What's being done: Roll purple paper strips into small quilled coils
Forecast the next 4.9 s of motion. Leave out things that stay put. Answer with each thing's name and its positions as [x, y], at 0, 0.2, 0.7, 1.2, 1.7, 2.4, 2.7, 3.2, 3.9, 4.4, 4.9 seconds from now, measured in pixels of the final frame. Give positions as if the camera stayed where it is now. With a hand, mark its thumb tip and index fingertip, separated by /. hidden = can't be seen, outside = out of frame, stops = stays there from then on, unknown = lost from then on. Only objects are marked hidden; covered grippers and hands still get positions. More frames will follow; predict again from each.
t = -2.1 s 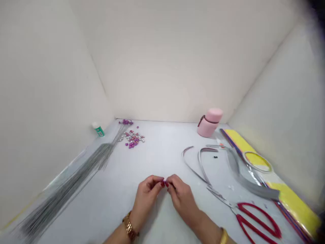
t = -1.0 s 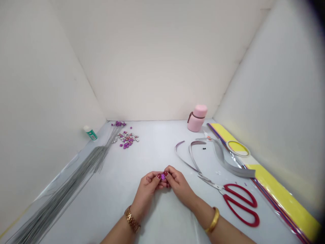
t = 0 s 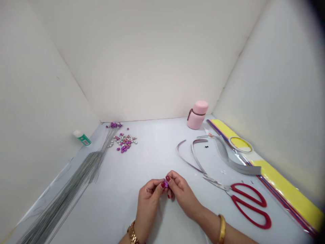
red-handled scissors: [236, 194] [236, 194] [236, 194] [236, 194] [236, 194] [236, 194] [236, 194] [236, 194] [236, 194] [236, 194] [208, 192]
left hand: [165, 182]/[169, 185] [162, 181]/[167, 178] [163, 182]/[166, 183] [161, 181]/[164, 185] [164, 183]/[168, 183] [166, 187]/[168, 185] [166, 186]/[165, 183] [166, 185]/[165, 182] [166, 185]/[165, 187] [160, 180]/[161, 181] [159, 180]/[159, 181]
right hand: [167, 176]/[168, 185] [167, 177]/[168, 186] [164, 180]/[166, 187] [164, 177]/[166, 186] [166, 178]/[167, 187] [166, 179]/[168, 188] [166, 179]/[168, 189] [166, 180]/[168, 189] [165, 181]/[168, 190] [215, 184]/[211, 177] unknown

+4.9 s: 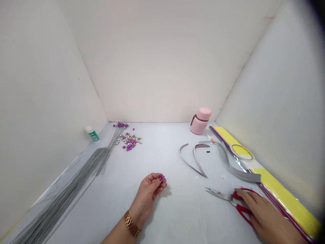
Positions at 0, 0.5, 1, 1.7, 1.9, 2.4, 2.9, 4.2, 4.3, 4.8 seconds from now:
small folded purple paper star: [164, 179] [163, 178] [166, 180] [166, 179] [166, 180] [167, 182] [168, 182] [169, 185] stops
red-handled scissors: [206, 190] [181, 189] [179, 191] [180, 192] [193, 185] [225, 191] [221, 191] stops
left hand: [163, 177]/[163, 178] [163, 178]/[162, 176] [167, 182]/[165, 180] [167, 180]/[166, 181] [165, 179]/[164, 178] [166, 180]/[166, 181] [166, 179]/[166, 180] [168, 188]/[173, 185] stops

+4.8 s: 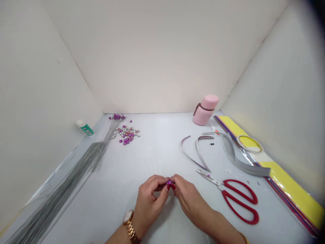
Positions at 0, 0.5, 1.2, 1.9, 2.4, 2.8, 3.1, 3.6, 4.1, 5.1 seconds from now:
left hand: [168, 187]/[174, 184] [167, 188]/[172, 185] [166, 189]/[171, 188] [167, 183]/[171, 181] [168, 188]/[171, 185] [167, 189]/[170, 190] [168, 185]/[169, 186] [169, 185]/[172, 182] [167, 188]/[173, 186] [168, 186]/[172, 182]
right hand: [174, 184]/[171, 191] [174, 187]/[171, 192] [174, 190]/[170, 195] [175, 184]/[166, 180] [175, 186]/[166, 181] [174, 189]/[164, 182] [174, 185]/[165, 179] [172, 183]/[167, 180] [174, 187]/[167, 185] [175, 184]/[169, 182]

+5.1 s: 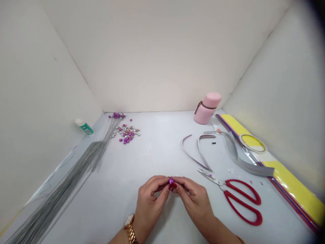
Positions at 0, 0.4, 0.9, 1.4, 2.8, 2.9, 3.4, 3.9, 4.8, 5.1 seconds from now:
small folded purple paper star: [171, 182] [170, 183] [171, 182] [172, 181] [169, 182] [169, 182] [171, 183] [171, 182] [126, 144] [126, 144]
left hand: [168, 186]/[173, 182] [168, 188]/[173, 188] [167, 186]/[173, 184] [169, 188]/[174, 181] [166, 188]/[172, 184] [166, 188]/[172, 185] [166, 189]/[172, 185] [167, 188]/[172, 182] [157, 177]/[159, 181] [163, 178]/[164, 181]
right hand: [176, 185]/[170, 182] [176, 187]/[168, 183] [177, 185]/[168, 178] [176, 185]/[170, 183] [177, 187]/[169, 182] [177, 188]/[169, 182] [179, 188]/[170, 177] [178, 188]/[171, 180] [182, 172]/[176, 171] [189, 158]/[186, 155]

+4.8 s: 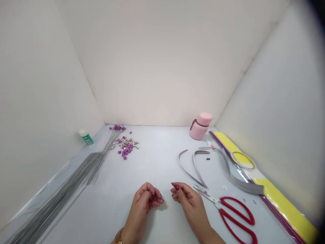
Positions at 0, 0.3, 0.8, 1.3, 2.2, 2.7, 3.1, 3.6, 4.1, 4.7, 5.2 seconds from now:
purple paper strip with white back: hidden hidden hidden [164, 204] [150, 191] [157, 192] [157, 189] [163, 188] [168, 186] [164, 189] [166, 191]
purple paper strip with white back: [181, 167] [181, 164] [161, 182] [167, 205] [198, 170] [197, 154] stops
left hand: [155, 192]/[156, 196] [160, 193]/[161, 197] [163, 193]/[166, 190] [157, 190]/[162, 195] [146, 183]/[145, 188] [148, 183]/[149, 188] [146, 181]/[146, 185] [127, 179]/[125, 172] [151, 193]/[161, 184] [151, 193]/[161, 184] [159, 196]/[164, 196]
right hand: [179, 187]/[173, 186] [185, 174]/[183, 170] [172, 189]/[169, 191] [166, 197]/[160, 191] [203, 168]/[206, 170] [198, 171]/[201, 165] [174, 199]/[165, 198] [177, 191]/[168, 189] [183, 183]/[175, 177] [175, 188]/[171, 189] [167, 190]/[163, 189]

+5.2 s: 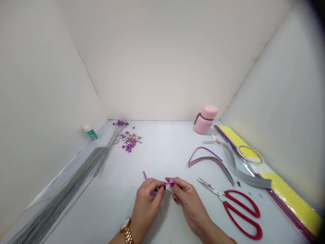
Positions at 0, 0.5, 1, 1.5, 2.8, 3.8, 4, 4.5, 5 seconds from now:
purple paper strip with white back: [169, 183] [170, 183] [162, 179] [162, 181] [159, 182] [180, 187] [172, 182] stops
left hand: [163, 188]/[168, 188] [166, 188]/[172, 189] [162, 181]/[165, 188] [162, 181]/[163, 187] [158, 176]/[160, 186] [171, 194]/[171, 206] [169, 189]/[169, 201] [168, 193]/[172, 200] [166, 191]/[172, 202]
right hand: [171, 182]/[167, 182] [171, 184]/[167, 177] [172, 183]/[169, 177] [170, 197]/[164, 199] [162, 195]/[167, 204] [187, 171]/[185, 171] [179, 174]/[175, 178] [171, 180]/[172, 191] [170, 181]/[171, 194]

